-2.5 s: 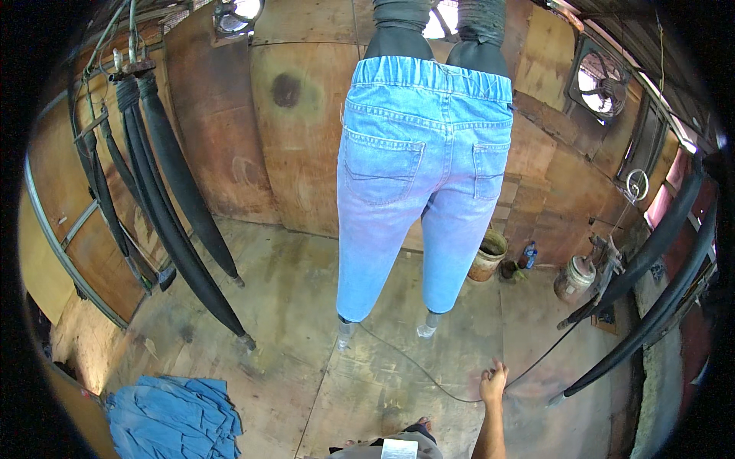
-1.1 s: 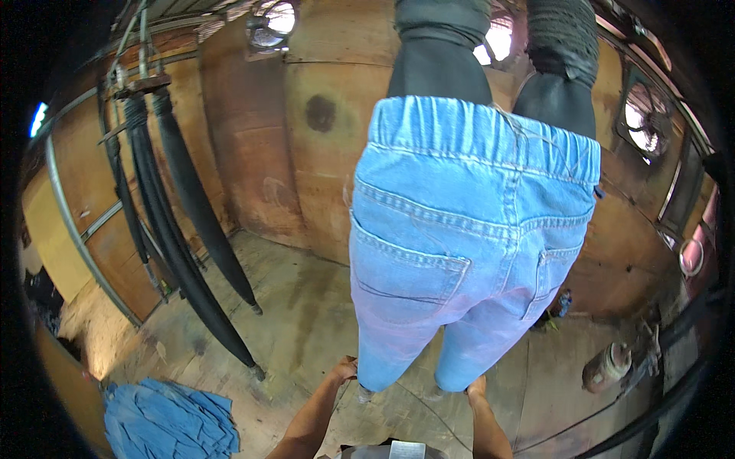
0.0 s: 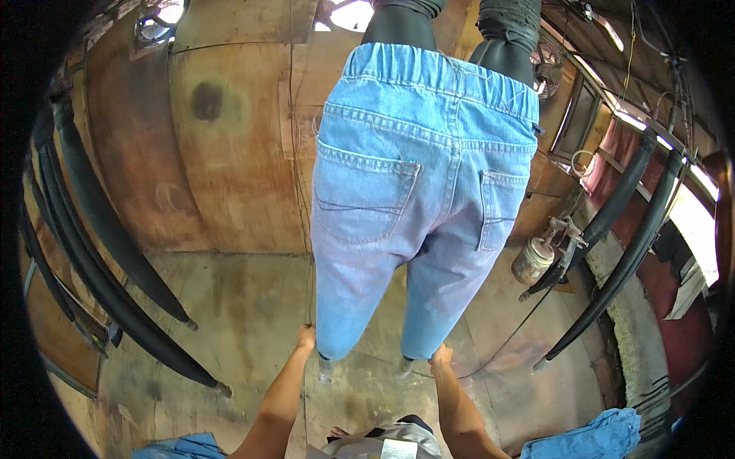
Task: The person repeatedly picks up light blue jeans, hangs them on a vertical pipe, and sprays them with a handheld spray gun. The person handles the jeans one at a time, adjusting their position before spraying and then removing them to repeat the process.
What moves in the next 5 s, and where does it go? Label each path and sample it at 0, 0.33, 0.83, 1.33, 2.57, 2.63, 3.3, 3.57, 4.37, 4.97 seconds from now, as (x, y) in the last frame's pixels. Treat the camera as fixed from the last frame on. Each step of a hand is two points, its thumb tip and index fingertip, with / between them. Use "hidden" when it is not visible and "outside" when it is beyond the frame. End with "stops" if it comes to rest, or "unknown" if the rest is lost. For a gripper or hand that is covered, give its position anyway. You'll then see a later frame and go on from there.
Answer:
light blue jeans: (419, 201) (396, 191) (357, 179) (379, 178) (423, 199) (423, 209) (459, 381) (381, 430) outside hidden
left hand: (317, 319)/(319, 327) (307, 325)/(311, 334) (300, 337)/(303, 346) (304, 315)/(308, 325) (340, 304)/(346, 313) (340, 314)/(345, 323) (352, 445)/(356, 451) outside outside unknown
right hand: (437, 337)/(430, 347) (438, 323)/(435, 332) (428, 318)/(427, 321) (411, 294)/(410, 299) (427, 296)/(426, 294) (431, 304)/(431, 301) (405, 446)/(408, 447) outside outside outside

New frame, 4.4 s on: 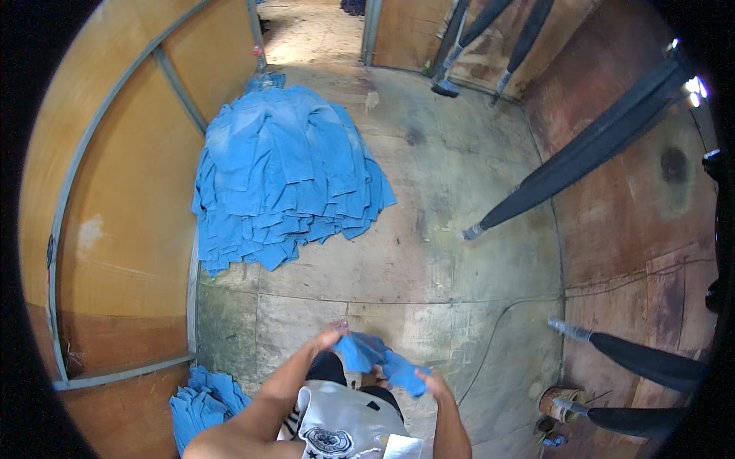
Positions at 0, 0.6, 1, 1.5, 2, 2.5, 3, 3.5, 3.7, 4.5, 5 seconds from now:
light blue jeans: (379, 360) (301, 143) (305, 153) hidden hidden hidden hidden hidden hidden hidden hidden
light blue jeans: hidden hidden hidden outside outside outside outside (350, 444) (374, 426) (409, 409) (435, 404)
left hand: (348, 328)/(346, 333) (205, 177)/(209, 182) (282, 336)/(283, 343) (365, 253)/(362, 255) (356, 433)/(352, 431) (349, 414)/(346, 408) outside outside (396, 452)/(389, 439) (404, 415)/(398, 406) (457, 426)/(451, 417)
right hand: (414, 367)/(416, 368) (394, 243)/(396, 244) (434, 422)/(431, 421) (315, 442)/(312, 440) outside outside outside outside outside (421, 452)/(421, 446) (465, 436)/(466, 434)

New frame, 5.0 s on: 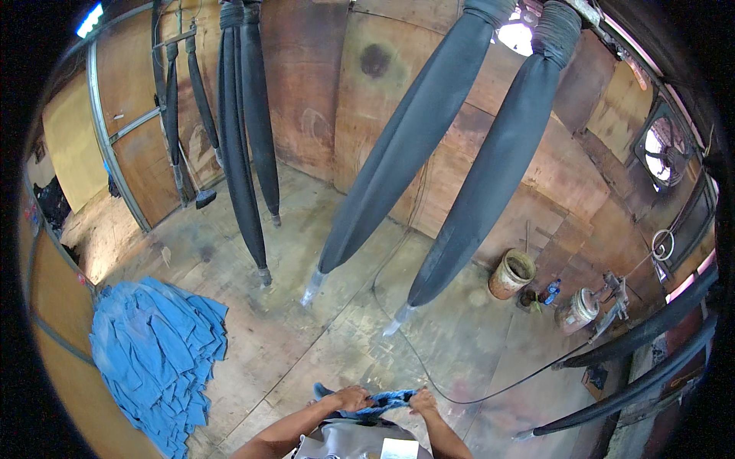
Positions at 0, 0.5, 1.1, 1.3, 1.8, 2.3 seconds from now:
light blue jeans: (377, 403) (392, 377) (386, 415) (394, 409) (336, 351) (334, 340)
left hand: (372, 403)/(365, 402) (354, 373)/(348, 374) (369, 395)/(367, 396) (404, 378)/(403, 378) (297, 325)/(295, 333) (342, 306)/(337, 316)
right hand: (414, 399)/(419, 396) (418, 377)/(422, 366) (412, 401)/(413, 412) (444, 385)/(444, 386) (363, 332)/(363, 330) (417, 338)/(420, 335)

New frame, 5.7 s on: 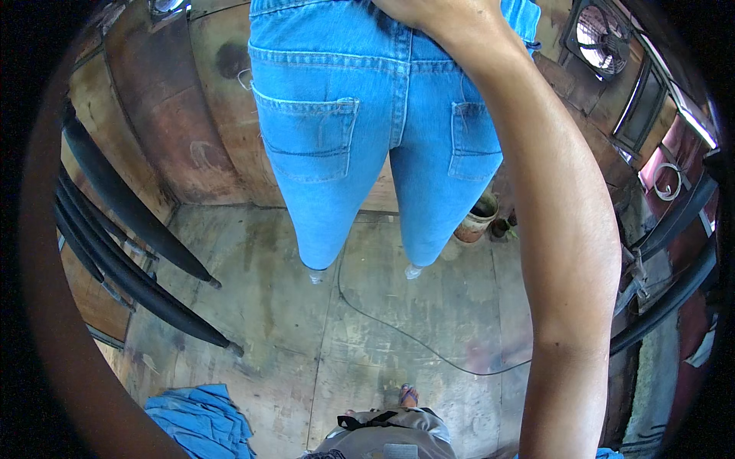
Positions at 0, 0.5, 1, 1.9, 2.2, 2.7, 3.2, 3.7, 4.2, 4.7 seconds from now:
light blue jeans: hidden (387, 150) (404, 184) (438, 257) (419, 208) (432, 189) (431, 214) (440, 242) (435, 231) (418, 233)
spray gun with canister: (606, 268) (606, 268) (606, 268) (602, 287) (615, 325) (507, 373) (535, 358) (578, 361) (487, 402) (469, 414)

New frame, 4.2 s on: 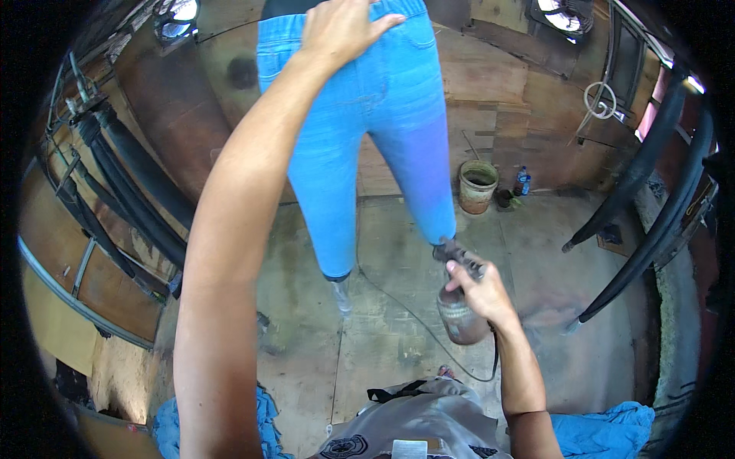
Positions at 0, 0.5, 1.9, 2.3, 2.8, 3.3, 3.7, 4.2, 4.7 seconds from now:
light blue jeans: (362, 120) (363, 123) (366, 131) (339, 135) (354, 118) (356, 111) (353, 115) (356, 117) (355, 125)
spray gun with canister: (462, 293) (432, 283) (493, 305) (533, 177) (512, 217) (510, 233) (503, 155) (453, 221) (445, 246)
black two-legged hanging form: (287, 7) hidden (320, 7) outside outside outside outside hidden hidden
left hand: (395, 20)/outside outside (285, 2)/outside outside outside outside/(296, 1) outside outside outside
right hand: (451, 265)/(454, 248) (428, 266)/(432, 240) (494, 290)/(491, 262) (541, 184)/(537, 146) (517, 203)/(505, 197) (510, 216)/(499, 186) (508, 182)/(511, 127) (467, 221)/(458, 179) (449, 238)/(440, 192)

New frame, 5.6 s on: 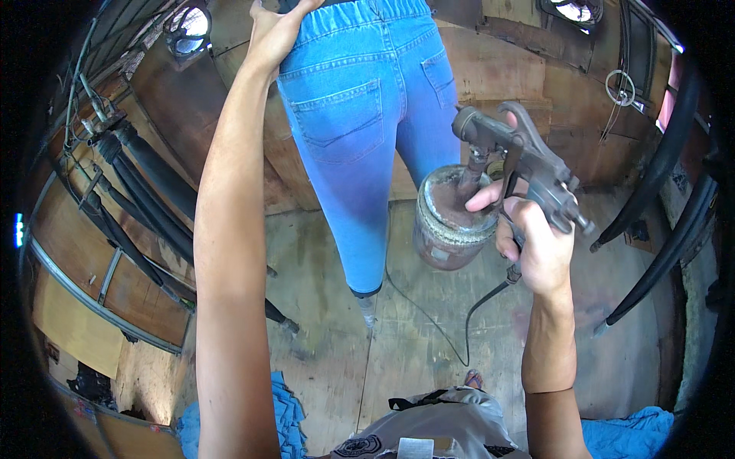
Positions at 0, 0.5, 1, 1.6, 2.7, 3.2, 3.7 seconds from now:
light blue jeans: (370, 126) (382, 123) (385, 109) (378, 112) stops
spray gun with canister: (482, 189) (462, 333) (509, 304) (578, 214) (591, 194) (597, 186) (597, 186)
left hand: outside/(252, 4) outside/(278, 4) unknown
right hand: (509, 208)/(492, 175) (455, 323)/(454, 295) (517, 290)/(517, 261) (611, 199)/(597, 159) (601, 227)/(618, 206) (484, 342)/(480, 337) (493, 229)/(488, 231)

